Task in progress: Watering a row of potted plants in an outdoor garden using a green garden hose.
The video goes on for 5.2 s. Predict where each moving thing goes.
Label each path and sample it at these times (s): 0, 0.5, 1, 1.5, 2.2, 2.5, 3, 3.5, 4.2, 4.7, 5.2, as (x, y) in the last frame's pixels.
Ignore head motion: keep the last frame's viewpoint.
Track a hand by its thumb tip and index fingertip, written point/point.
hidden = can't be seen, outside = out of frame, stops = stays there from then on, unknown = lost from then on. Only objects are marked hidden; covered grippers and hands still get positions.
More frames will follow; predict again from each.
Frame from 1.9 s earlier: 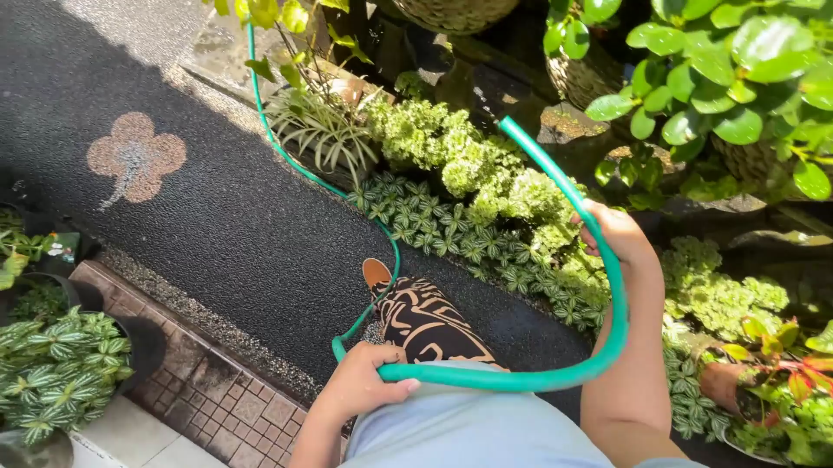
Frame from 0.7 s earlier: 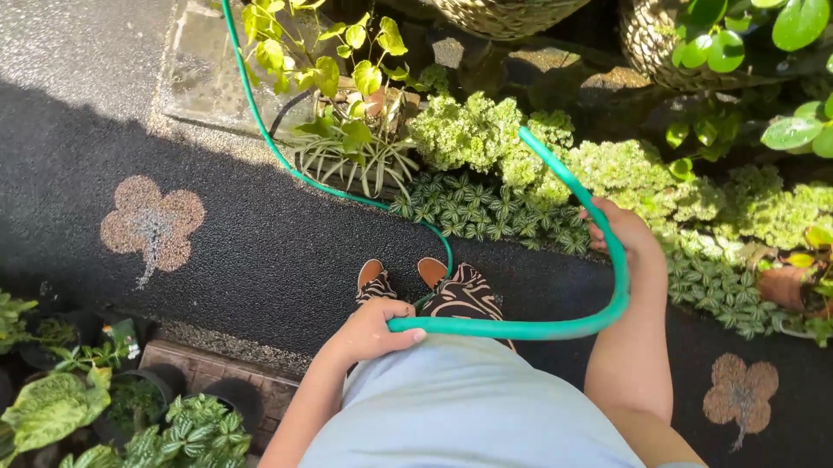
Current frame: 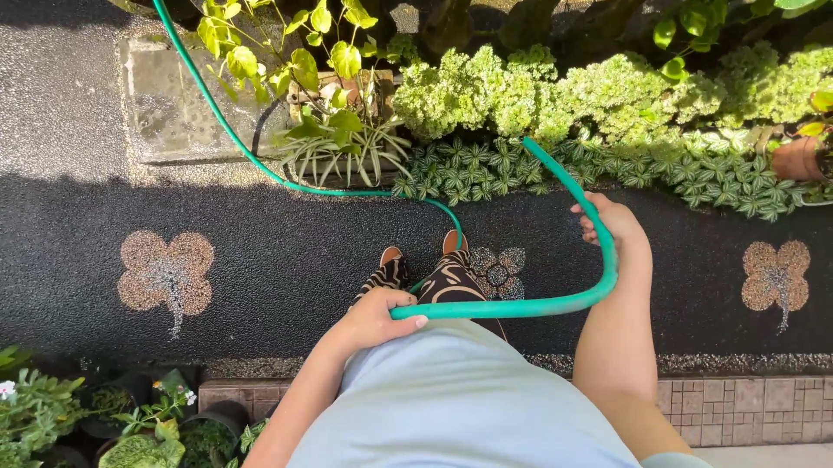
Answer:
green garden hose: (514, 308) (518, 310) (519, 318) (514, 328) (519, 325) (542, 319) (608, 286) (646, 277) (670, 279) (663, 280) (651, 272)
left hand: (423, 320)/(404, 323) (428, 321)/(409, 324) (428, 328)/(408, 331) (424, 333)/(401, 332) (431, 322)/(412, 322) (458, 309)/(440, 309) (534, 276)/(517, 276) (586, 263)/(568, 264) (607, 263)/(590, 261) (599, 267)/(582, 262) (597, 268)/(579, 267)
right hand: (588, 193)/(575, 210) (593, 199)/(582, 218) (586, 200)/(576, 219) (581, 192)/(571, 211) (595, 198)/(583, 217) (627, 206)/(611, 224) (687, 189)/(670, 204) (732, 189)/(710, 202) (775, 184)/(750, 195) (753, 172)/(730, 186) (731, 180)/(712, 193)

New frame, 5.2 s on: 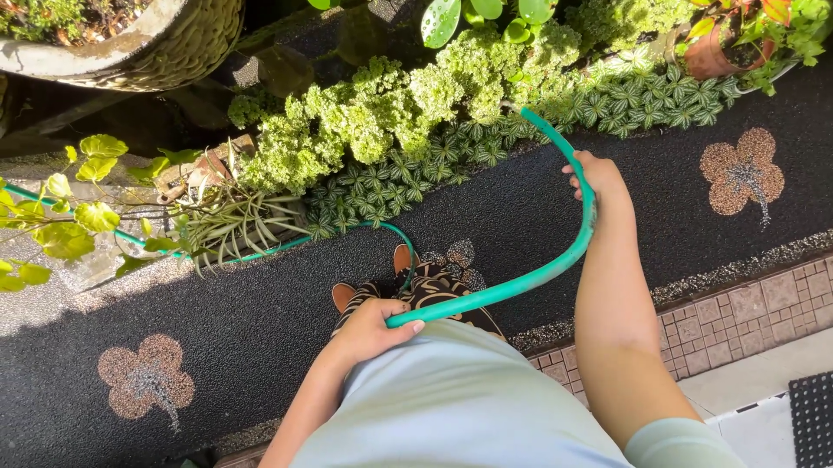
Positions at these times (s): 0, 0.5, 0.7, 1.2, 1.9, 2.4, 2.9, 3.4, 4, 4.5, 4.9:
green garden hose: (500, 292) (506, 293) (506, 296) (501, 299) (500, 301) (496, 299) (504, 313) (504, 328) (465, 339) (407, 349) (382, 365)
left hand: (418, 327)/(401, 331) (420, 327)/(403, 330) (418, 328)/(402, 330) (414, 331)/(397, 333) (412, 332)/(395, 333) (414, 331)/(398, 333) (416, 338)/(400, 337) (414, 345)/(397, 345) (371, 366)/(353, 368) (316, 400)/(301, 404) (287, 423)/(273, 428)
right hand: (575, 154)/(565, 170) (583, 149)/(571, 164) (581, 146)/(568, 164) (573, 138)/(560, 155) (585, 134)/(571, 149) (583, 140)/(567, 155) (582, 150)/(573, 170) (579, 144)/(566, 162) (522, 171)/(518, 188) (454, 175)/(453, 193) (429, 192)/(432, 210)

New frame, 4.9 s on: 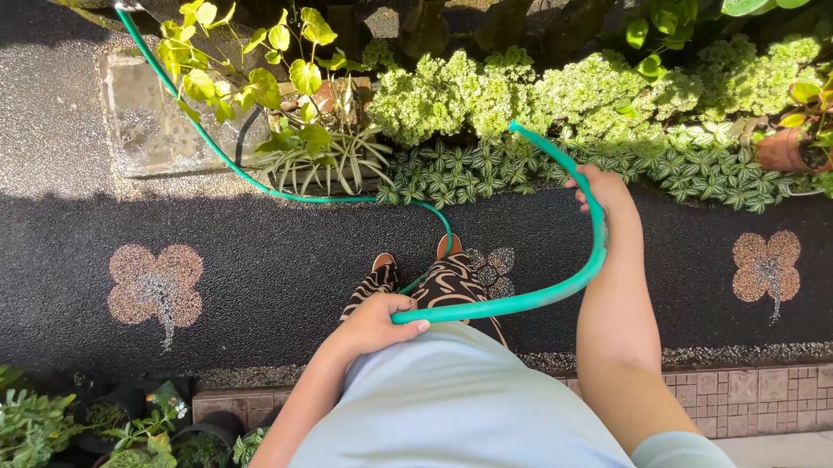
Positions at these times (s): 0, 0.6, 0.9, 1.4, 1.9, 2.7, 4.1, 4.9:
green garden hose: (508, 306) (493, 341) (487, 349) (484, 361) (484, 356) (497, 342) (596, 300) (590, 294)
left hand: (425, 326)/(408, 328) (405, 347)/(387, 345) (400, 354)/(383, 352) (400, 361)/(384, 356) (401, 357)/(385, 353) (418, 343)/(401, 340) (564, 280)/(539, 276) (556, 275)/(537, 274)
right hand: (580, 167)/(571, 186) (574, 198)/(563, 213) (561, 203)/(548, 218) (537, 205)/(525, 220) (526, 216)/(519, 231) (545, 233)/(533, 247) (625, 225)/(613, 238) (644, 232)/(627, 241)

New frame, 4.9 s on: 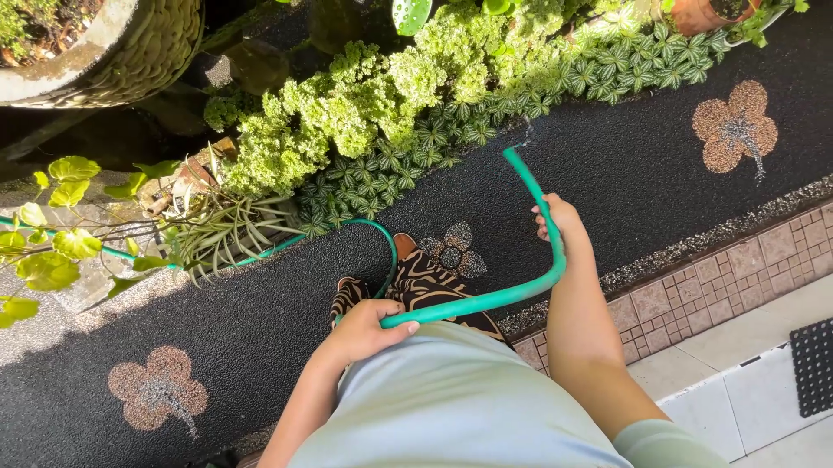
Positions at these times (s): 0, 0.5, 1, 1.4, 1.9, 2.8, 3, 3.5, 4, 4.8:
green garden hose: (487, 302) (484, 302) (483, 305) (489, 301) (489, 295) (373, 361) (349, 395) (333, 453) (338, 456) (282, 428)
left hand: (414, 328)/(395, 334) (413, 326)/(395, 333) (415, 327)/(396, 333) (420, 326)/(401, 332) (414, 324)/(400, 331) (305, 455)/(307, 465) outside outside outside outside
right hand: (543, 194)/(532, 208) (558, 187)/(545, 201) (565, 194)/(550, 204) (571, 188)/(556, 201) (542, 173)/(531, 190) (416, 227)/(412, 239) (348, 255)/(345, 262) (304, 282)/(312, 283) (303, 277)/(314, 284) (274, 280)/(282, 287)

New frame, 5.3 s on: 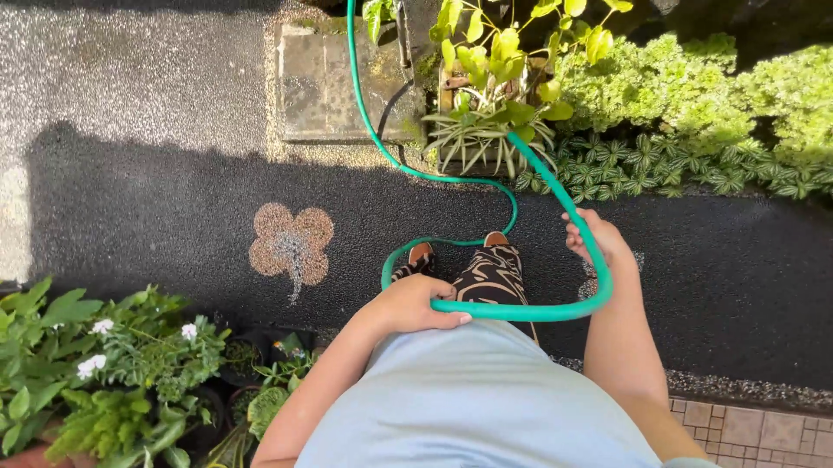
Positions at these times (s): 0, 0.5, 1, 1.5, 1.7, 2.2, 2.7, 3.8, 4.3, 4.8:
green garden hose: (534, 313) (499, 327) (493, 339) (493, 346) (493, 349) (496, 341) (510, 346) (532, 358) (540, 353) (532, 349)
left hand: (464, 320)/(444, 313) (428, 324)/(410, 318) (422, 338)/(405, 329) (420, 343)/(403, 335) (422, 344)/(404, 337) (421, 339)/(405, 334) (425, 336)/(408, 328) (439, 343)/(418, 333) (443, 344)/(426, 335) (436, 342)/(419, 331)
right hand: (575, 208)/(563, 217) (552, 216)/(543, 226) (554, 236)/(542, 246) (570, 245)/(557, 251) (575, 247)/(561, 253) (595, 246)/(581, 251) (637, 252)/(620, 258) (745, 130)/(715, 149) (699, 65)/(686, 96) (708, 123)/(677, 138)

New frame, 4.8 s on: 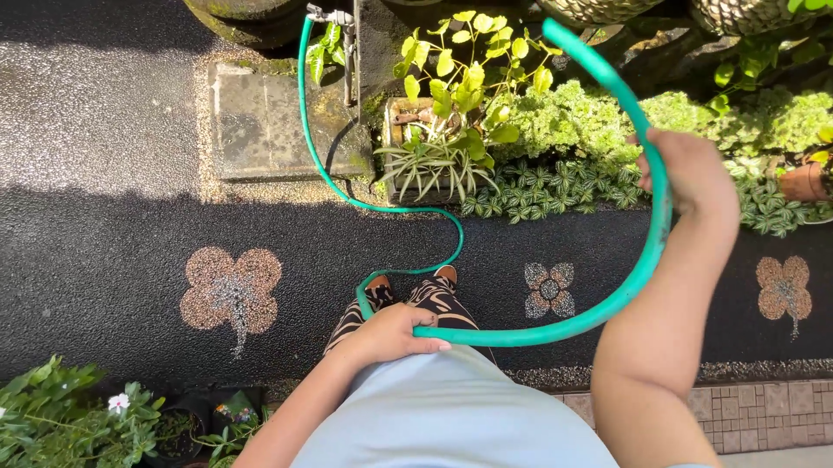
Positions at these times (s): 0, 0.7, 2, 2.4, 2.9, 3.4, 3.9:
green garden hose: (540, 335) (494, 324) (523, 336) (545, 351) (560, 385) (556, 375) (556, 356)
left hand: (446, 348)/(425, 341) (445, 340)/(423, 347) (457, 342)/(436, 344) (459, 347)/(439, 346) (464, 359)/(434, 343) (458, 360)/(432, 347) (456, 355)/(428, 346)
right hand: (650, 129)/(627, 144) (543, 211)/(535, 224) (576, 221)/(567, 230) (622, 220)/(606, 226) (635, 215)/(616, 219) (615, 181)/(604, 196) (653, 158)/(636, 166)

